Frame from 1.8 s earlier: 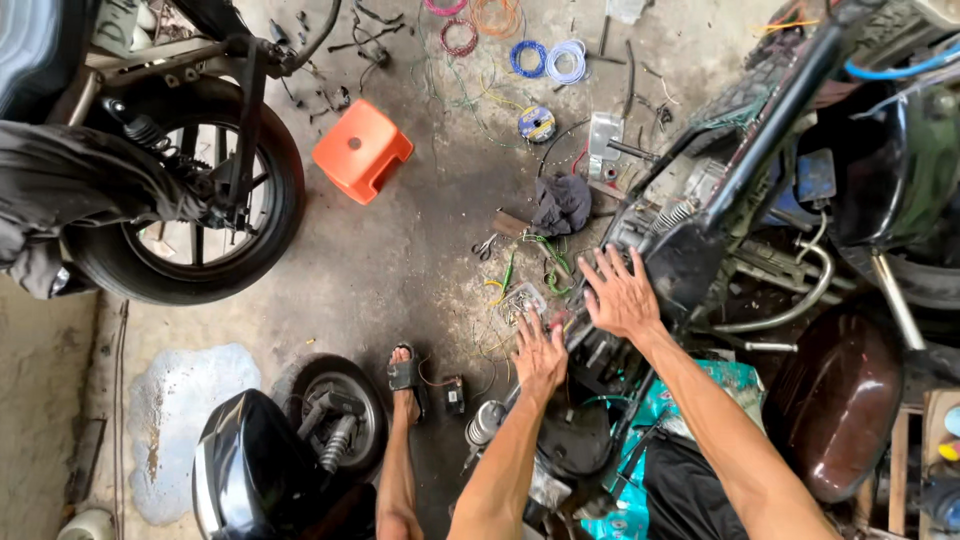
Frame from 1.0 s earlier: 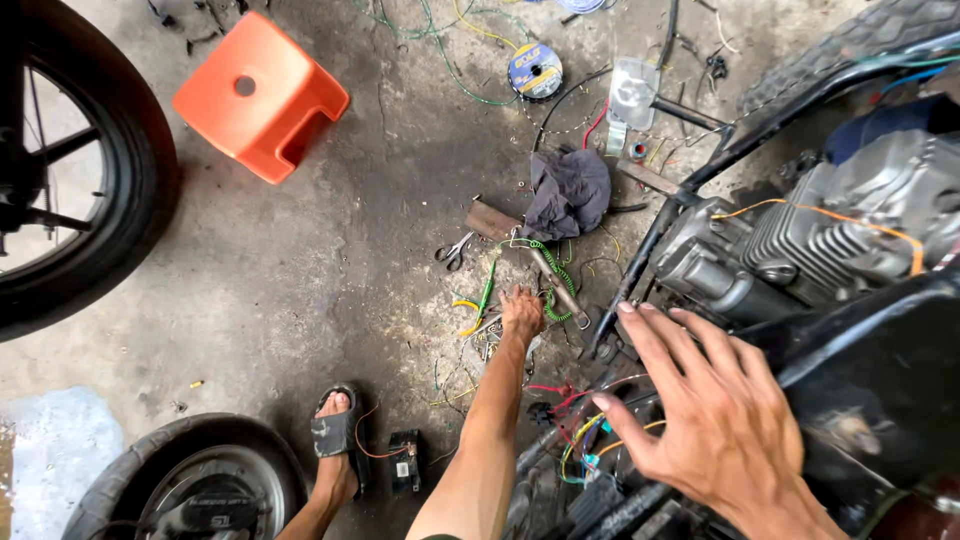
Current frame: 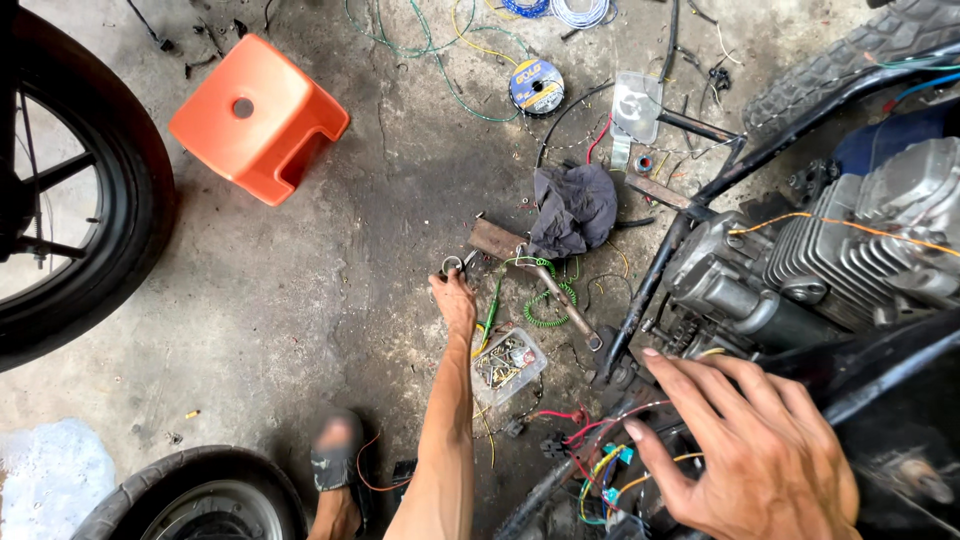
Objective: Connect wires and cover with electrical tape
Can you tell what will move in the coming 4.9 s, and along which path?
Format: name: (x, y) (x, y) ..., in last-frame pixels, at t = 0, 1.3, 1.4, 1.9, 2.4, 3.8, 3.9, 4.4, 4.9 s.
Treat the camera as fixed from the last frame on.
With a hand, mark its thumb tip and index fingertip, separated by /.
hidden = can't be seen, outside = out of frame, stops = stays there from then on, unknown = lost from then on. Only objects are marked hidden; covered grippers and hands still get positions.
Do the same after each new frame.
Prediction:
black-handled scissors: (454, 267) (728, 329) (715, 327) (695, 363) (755, 407) (761, 428) (755, 436) (662, 460) (651, 474)
roll of black electrical tape: hidden (580, 327) (583, 334) (635, 376) (712, 396) (736, 415) (711, 412) (602, 458) (580, 464)
left hand: (459, 273)/(454, 271) (590, 333)/(587, 325) (593, 340)/(594, 328) (646, 397)/(650, 374) (676, 404)/(675, 356) (640, 429)/(647, 403) (624, 418)/(625, 392) (602, 452)/(609, 448) (567, 455)/(570, 444)
right hand: (637, 417)/(647, 349) (585, 297)/(570, 299) (595, 300)/(582, 297) (655, 361)/(634, 354) (744, 396)/(720, 385) (764, 410)/(746, 391) (713, 406)/(706, 399) (607, 452)/(607, 468) (590, 452)/(584, 455)

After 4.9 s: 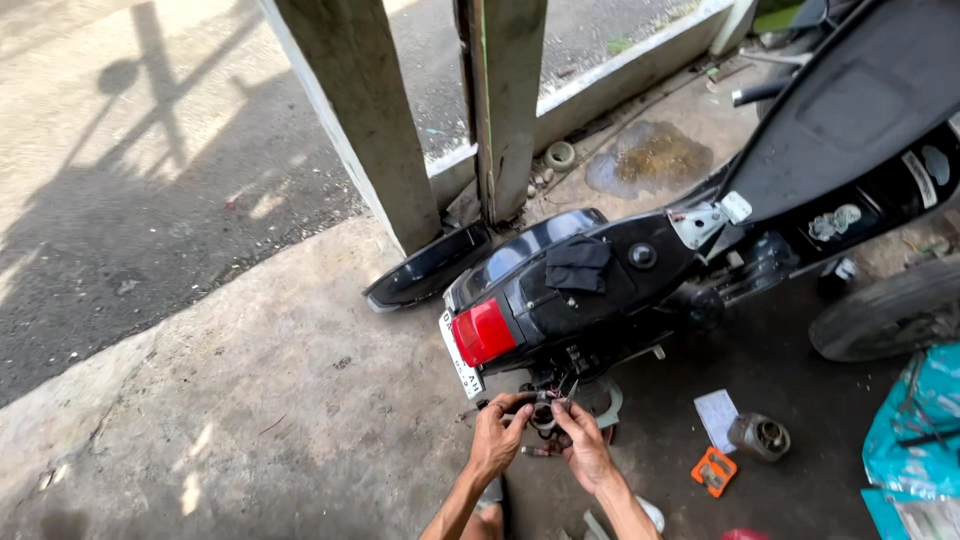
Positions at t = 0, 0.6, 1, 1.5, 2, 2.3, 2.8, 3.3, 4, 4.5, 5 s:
black-handled scissors: (566, 403) (541, 423) (558, 418) (569, 395) (573, 395) (563, 413) (566, 426) (584, 439) (575, 437) (607, 393) (600, 456)
roll of black electrical tape: (543, 415) (524, 438) (529, 421) (524, 391) (524, 384) (527, 377) (534, 388) (551, 408) (547, 406) (562, 415) (574, 452)
left hand: (531, 405)/(536, 395) (516, 432)/(519, 423) (524, 420)/(526, 395) (518, 397)/(521, 365) (499, 385)/(509, 368) (519, 399)/(514, 379) (519, 407)/(517, 396) (540, 425)/(536, 407) (530, 410)/(528, 402) (534, 413)/(537, 403) (540, 434)/(538, 428)
right hand: (555, 404)/(548, 407) (522, 435)/(529, 437) (543, 422)/(538, 417) (533, 408)/(530, 398) (534, 410)/(527, 393) (532, 406)/(529, 387) (538, 418)/(531, 398) (557, 437)/(549, 422) (551, 436)/(544, 416) (570, 415)/(563, 390) (579, 464)/(572, 444)

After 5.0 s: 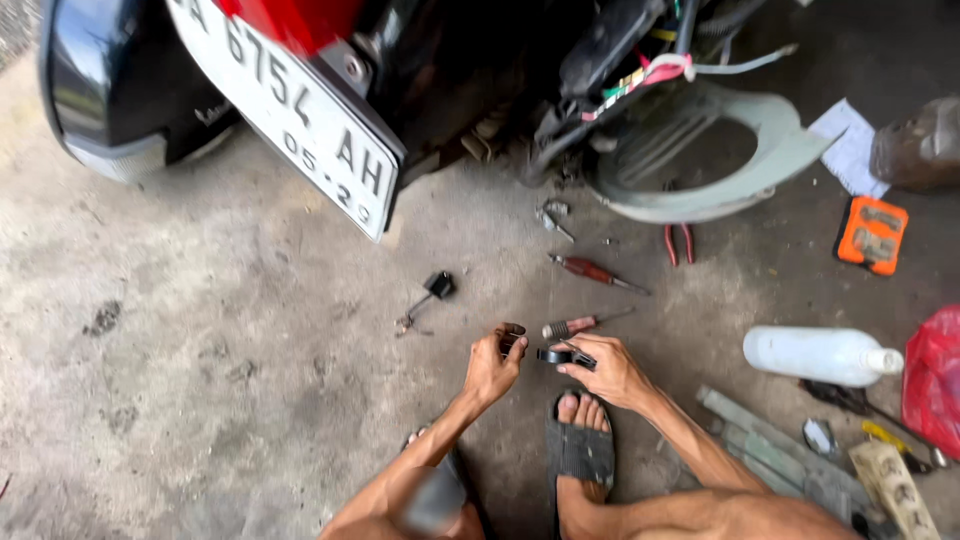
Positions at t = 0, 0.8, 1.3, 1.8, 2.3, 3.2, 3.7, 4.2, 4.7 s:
black-handled scissors: (582, 359) (586, 403) (593, 382) (595, 377) (590, 391) (581, 332) (568, 360) (581, 365) (581, 365)
roll of black electrical tape: (557, 355) (569, 406) (568, 400) stops
cut strip of black tape: hidden hidden hidden hidden (551, 405) (524, 374) (547, 325) (669, 274) (730, 280)
left hand: (522, 337)/(520, 332) (557, 397)/(548, 386) (548, 399)/(550, 388) (546, 400)/(542, 396) (534, 411)/(521, 416) (505, 402)/(503, 407) (532, 346)/(525, 347) (627, 302)/(648, 312) (785, 326)/(774, 320)
right hand: (561, 366)/(554, 347) (571, 415)/(566, 396) (580, 388)/(577, 387) (601, 384)/(580, 375) (614, 404)/(588, 373) (597, 336)/(581, 321) (587, 355)/(581, 358) (628, 297)/(611, 301) (758, 277)/(736, 280)

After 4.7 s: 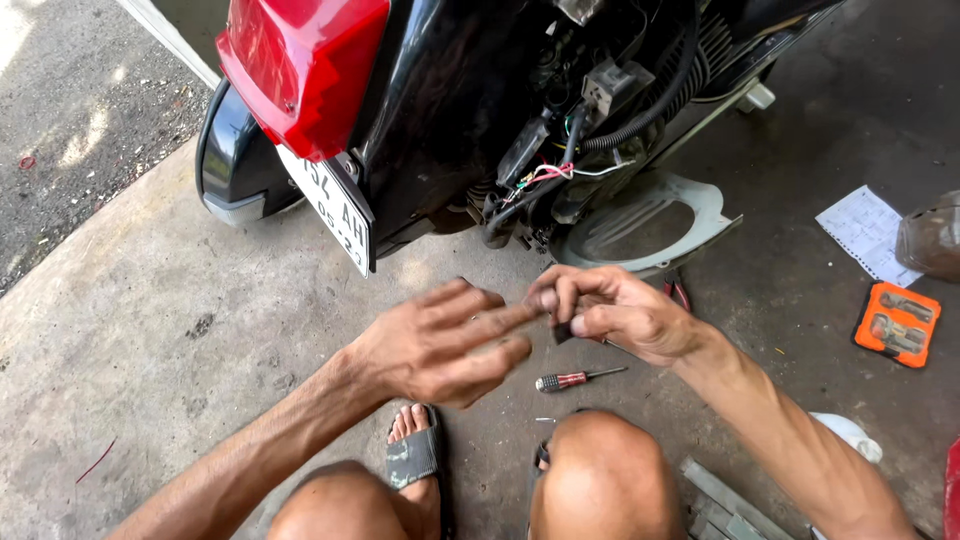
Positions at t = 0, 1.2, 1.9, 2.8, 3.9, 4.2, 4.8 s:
cut strip of black tape: (559, 326) (515, 129) (504, 121) (500, 147) (487, 146) stops
bundle of multicolored wires: (543, 174) (543, 174) (527, 176) (537, 185) (514, 179) stops
left hand: (507, 340)/(517, 340) (499, 181)/(480, 173) (486, 166)/(491, 156) (485, 159)/(487, 142) (483, 156)/(483, 146) stops
right hand: (575, 325)/(568, 327) (526, 138)/(530, 141) (512, 131)/(511, 128) (520, 150)/(510, 144) (491, 145)/(481, 132) (495, 142)/(489, 135) (494, 151)/(483, 141)

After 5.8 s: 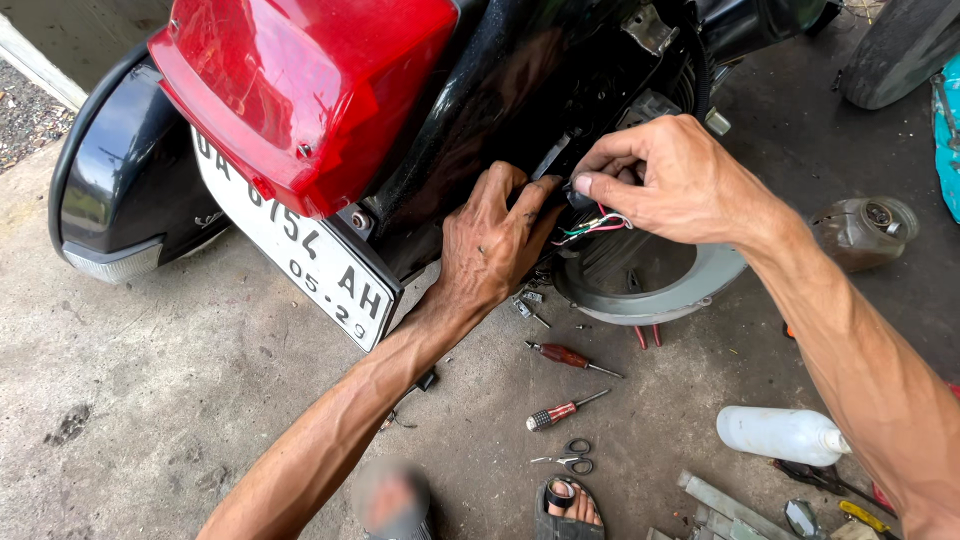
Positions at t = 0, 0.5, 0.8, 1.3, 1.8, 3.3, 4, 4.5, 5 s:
cut strip of black tape: (576, 195) (582, 192) (577, 193) (580, 185) (571, 191) (590, 190) (592, 176) (592, 183) (591, 192)
left hand: (561, 204)/(553, 177) (563, 197)/(565, 184) (560, 186)/(550, 179) (561, 200)/(558, 185) (553, 196)/(556, 188) (578, 197)/(574, 185) (552, 184)/(554, 163) (577, 220)/(592, 208) (580, 222)/(587, 213)
right hand: (582, 180)/(576, 189) (587, 174)/(586, 189) (588, 189)/(580, 188) (598, 185)/(593, 177) (577, 192)/(573, 180) (601, 186)/(591, 190) (604, 182)/(604, 175) (598, 184)/(598, 185) (606, 197)/(633, 152)

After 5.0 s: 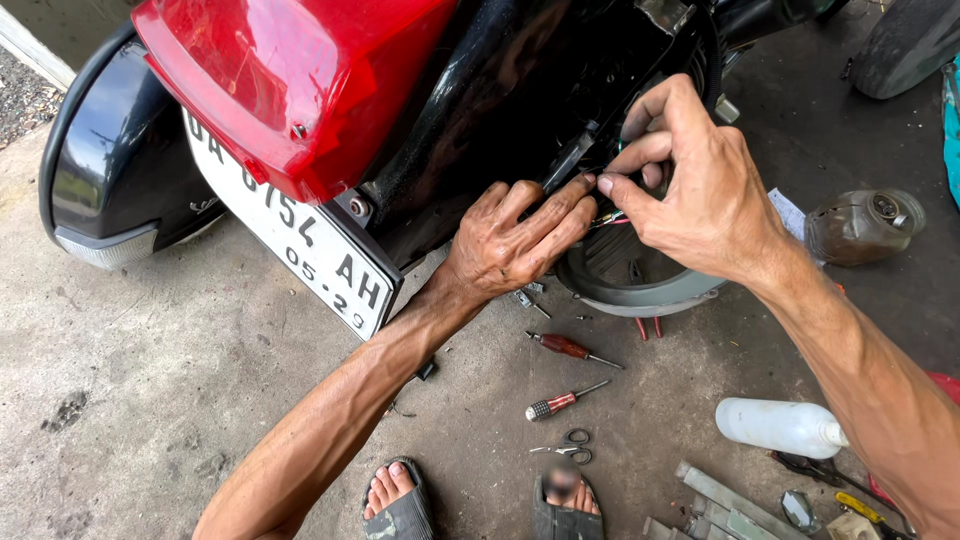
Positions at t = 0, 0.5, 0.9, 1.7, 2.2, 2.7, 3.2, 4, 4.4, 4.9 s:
cut strip of black tape: (594, 179) (593, 173) (583, 164) (592, 167) (585, 169) (578, 163) (577, 162) (567, 174) hidden hidden
bundle of multicolored wires: (609, 219) (606, 221) (598, 220) (611, 215) (598, 218) (597, 215) (596, 212) (599, 213) (595, 202) (589, 197)
left hand: (582, 210)/(589, 201) (562, 183)/(582, 185) (556, 186)/(580, 160) (567, 188)/(587, 174) (570, 165)/(579, 160) (548, 182)/(572, 163) (538, 179)/(573, 154) (538, 204)/(564, 174) (550, 196)/(556, 183) (552, 193)/(544, 177)
right hand: (609, 185)/(639, 137) (605, 184)/(613, 171) (597, 173)/(595, 161) (612, 174)/(597, 179) (598, 175)/(592, 170) (593, 167)/(585, 174) (590, 163)/(586, 164) (578, 187)/(576, 197) (593, 166)/(572, 169) (591, 168)/(589, 160)

